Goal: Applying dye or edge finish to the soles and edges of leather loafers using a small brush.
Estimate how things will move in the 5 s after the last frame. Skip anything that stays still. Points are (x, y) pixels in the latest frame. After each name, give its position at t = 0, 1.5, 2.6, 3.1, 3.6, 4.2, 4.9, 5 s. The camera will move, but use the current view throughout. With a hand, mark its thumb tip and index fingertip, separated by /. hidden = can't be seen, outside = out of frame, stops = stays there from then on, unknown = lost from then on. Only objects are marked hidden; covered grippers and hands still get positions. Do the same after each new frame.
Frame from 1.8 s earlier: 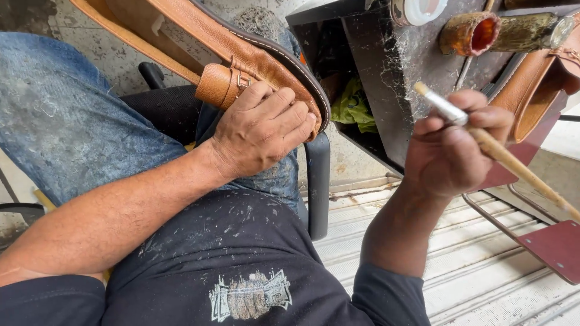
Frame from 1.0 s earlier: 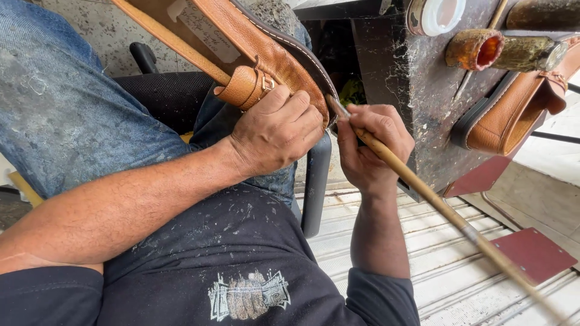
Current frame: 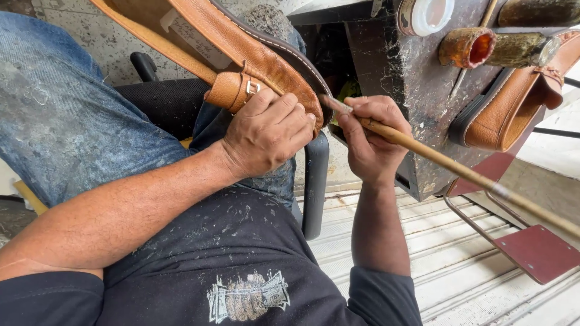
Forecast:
tan leather loafer: (231, 56) (233, 56) (235, 54) (242, 56) (220, 100) (214, 115) (239, 121) (239, 121)
long wooden-handled brush: (458, 168) (445, 78) (448, 57) (429, 112) (494, 186) (544, 174) outside outside
left hand: (312, 120)/(304, 124) (309, 121)/(309, 122) (314, 118)/(303, 127) (305, 118)/(302, 124) (338, 121)/(319, 109) (291, 91)/(301, 98) (271, 92)/(262, 92) (271, 89)/(262, 86)
right hand: (342, 109)/(353, 113) (326, 90)/(335, 94) (322, 90)/(331, 95) (337, 107)/(344, 112) (409, 163)/(421, 165) (481, 119)/(481, 102) (465, 15)/(476, 8) (485, 22)/(497, 16)

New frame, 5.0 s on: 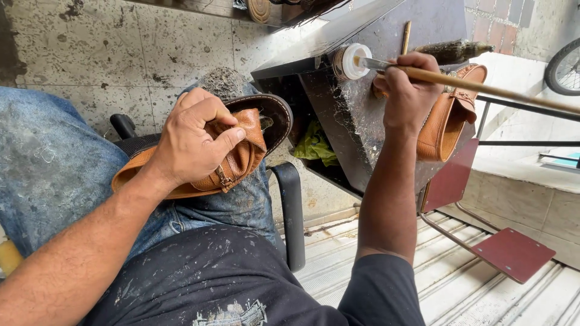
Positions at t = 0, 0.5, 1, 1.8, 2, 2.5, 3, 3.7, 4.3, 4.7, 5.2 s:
tan leather loafer: (213, 158) (216, 168) (219, 175) (214, 180) (215, 180) (213, 179) (215, 179) (213, 179) (211, 181) (215, 180) (215, 168)
long wooden-handled brush: (471, 83) (447, 146) (388, 186) (364, 179) (342, 194) (351, 183) (362, 107) (358, 171) (363, 115) (363, 127) (365, 125)
left hand: (238, 131)/(230, 129) (254, 131)/(230, 100) (249, 132)/(226, 107) (240, 136)/(214, 110) (242, 136)/(213, 111) (241, 137)/(213, 113) (239, 135)/(214, 110) (241, 136)/(215, 114) (239, 137)/(214, 113) (244, 137)/(214, 111) (244, 147)/(226, 143)
right hand: (393, 69)/(398, 64) (426, 103)/(426, 119) (296, 126)/(299, 130) (272, 132)/(274, 137) (275, 121)/(273, 128) (278, 119)/(275, 130) (279, 131)/(273, 129) (268, 118)/(274, 122) (273, 114)/(282, 110) (284, 126)/(291, 125) (300, 125)/(308, 125)

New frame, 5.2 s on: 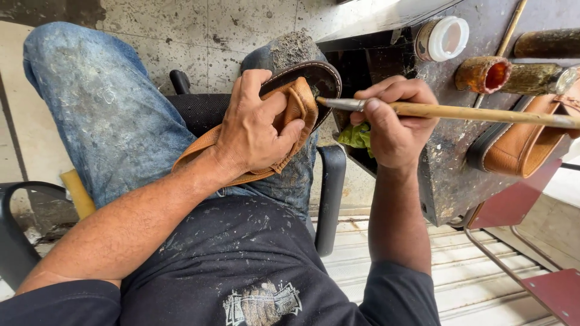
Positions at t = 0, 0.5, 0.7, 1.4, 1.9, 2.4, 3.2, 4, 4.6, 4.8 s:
tan leather loafer: (265, 136) (259, 137) (260, 137) (259, 137) (261, 136) (267, 130) (245, 132) (246, 138) stops
long wooden-handled brush: (453, 112) (436, 82) (437, 79) (438, 86) (440, 94) outside outside (438, 142) (414, 114) (417, 101)
left hand: (298, 119)/(279, 111) (292, 122)/(288, 108) (293, 123)/(290, 107) (298, 124)/(291, 107) (297, 123)/(288, 111) (303, 147)/(285, 115) (276, 95)/(273, 92) (273, 104)/(254, 102) stops
right hand: (370, 101)/(378, 102) (356, 85)/(369, 87) (341, 83)/(360, 82) (344, 79)/(360, 81) (348, 86)/(368, 94) (520, 86)/(527, 80) (521, 55)/(527, 54) (371, 142)/(385, 132) (343, 118)/(354, 109) (348, 102)/(360, 95)

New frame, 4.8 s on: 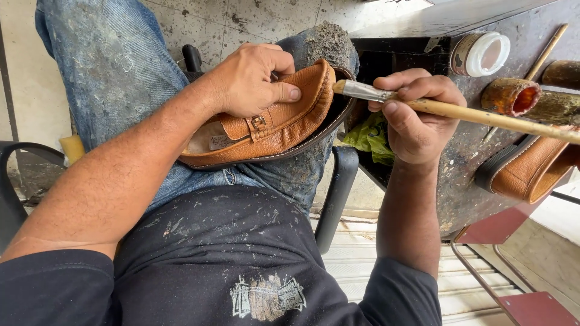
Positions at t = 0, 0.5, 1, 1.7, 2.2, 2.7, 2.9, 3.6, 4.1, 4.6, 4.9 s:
tan leather loafer: (265, 125) (264, 125) (267, 126) (269, 127) (280, 133) (294, 122) (295, 123) (286, 122) (298, 118) (305, 119) (304, 122)
long wooden-handled brush: (462, 113) (471, 109) (472, 113) (445, 210) (459, 247) (426, 231) (471, 215) outside outside (502, 187) (484, 172)
left hand: (297, 94)/(279, 89) (297, 94)/(280, 91) (297, 95)/(281, 91) (311, 93)/(277, 90) (328, 88)/(311, 68) (338, 80)/(323, 50) (336, 83)/(318, 54) (315, 103)/(296, 74) (329, 94)/(308, 63) (331, 91)/(316, 64) (328, 91)/(316, 61)
right hand: (388, 103)/(401, 98) (389, 102)/(398, 107) (385, 103)/(393, 108) (343, 148)/(346, 164) (352, 128)/(348, 140) (352, 115)/(351, 131) (342, 168)/(343, 169) (506, 65)/(513, 59) (559, 78)/(547, 88) (412, 138)/(431, 136) (383, 122)/(400, 125)

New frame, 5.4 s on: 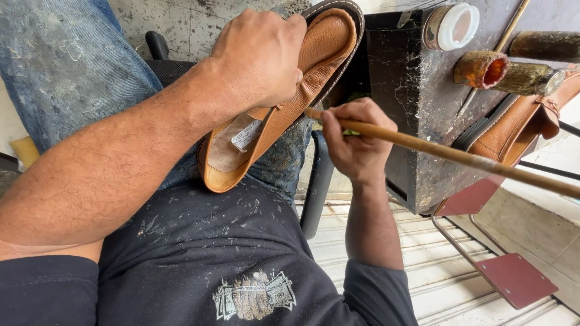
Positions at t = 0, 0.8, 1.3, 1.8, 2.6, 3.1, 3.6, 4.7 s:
long wooden-handled brush: (444, 152) (516, 103) (541, 93) (507, 39) (461, 167) (461, 175) (456, 165) outside
small white jar: (451, 26) (451, 26) (451, 26) (457, 47) (461, 58) stops
left hand: (303, 73)/(286, 40) (297, 72)/(275, 40) (301, 73)/(274, 43) (297, 71)/(273, 42) (305, 73)/(289, 30) (299, 72)/(283, 33) (297, 72)/(281, 35) (301, 100)/(267, 40)
right hand: (323, 111)/(334, 118) (445, 99)/(430, 103) (469, 97)/(455, 96) (445, 34)/(498, 34) (354, 105)/(362, 110) (372, 90)/(382, 99) (358, 109)/(367, 116) (502, 84)/(522, 83)

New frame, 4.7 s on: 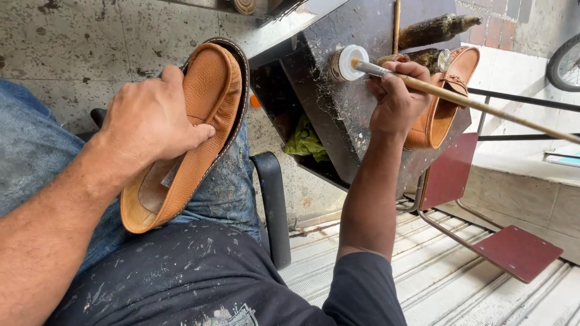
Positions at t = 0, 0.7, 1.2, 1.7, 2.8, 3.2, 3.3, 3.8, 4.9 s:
tan leather loafer: (190, 140) (203, 136) (205, 136) (207, 136) (215, 135) (217, 133) (216, 133) (215, 136) hidden
long wooden-handled brush: (467, 101) (353, 144) (329, 144) (338, 119) (319, 136) (299, 122) (302, 128) (318, 128) (299, 150)
left hand: (214, 132)/(169, 88) (214, 127)/(182, 74) unknown
right hand: (386, 75)/(398, 70) (301, 143)/(309, 137) (242, 146)/(254, 139) (258, 118)/(273, 112) (236, 145)/(243, 145) (221, 156)/(223, 153) (222, 158)/(224, 155) (242, 141)/(247, 143) (222, 176)/(224, 175)

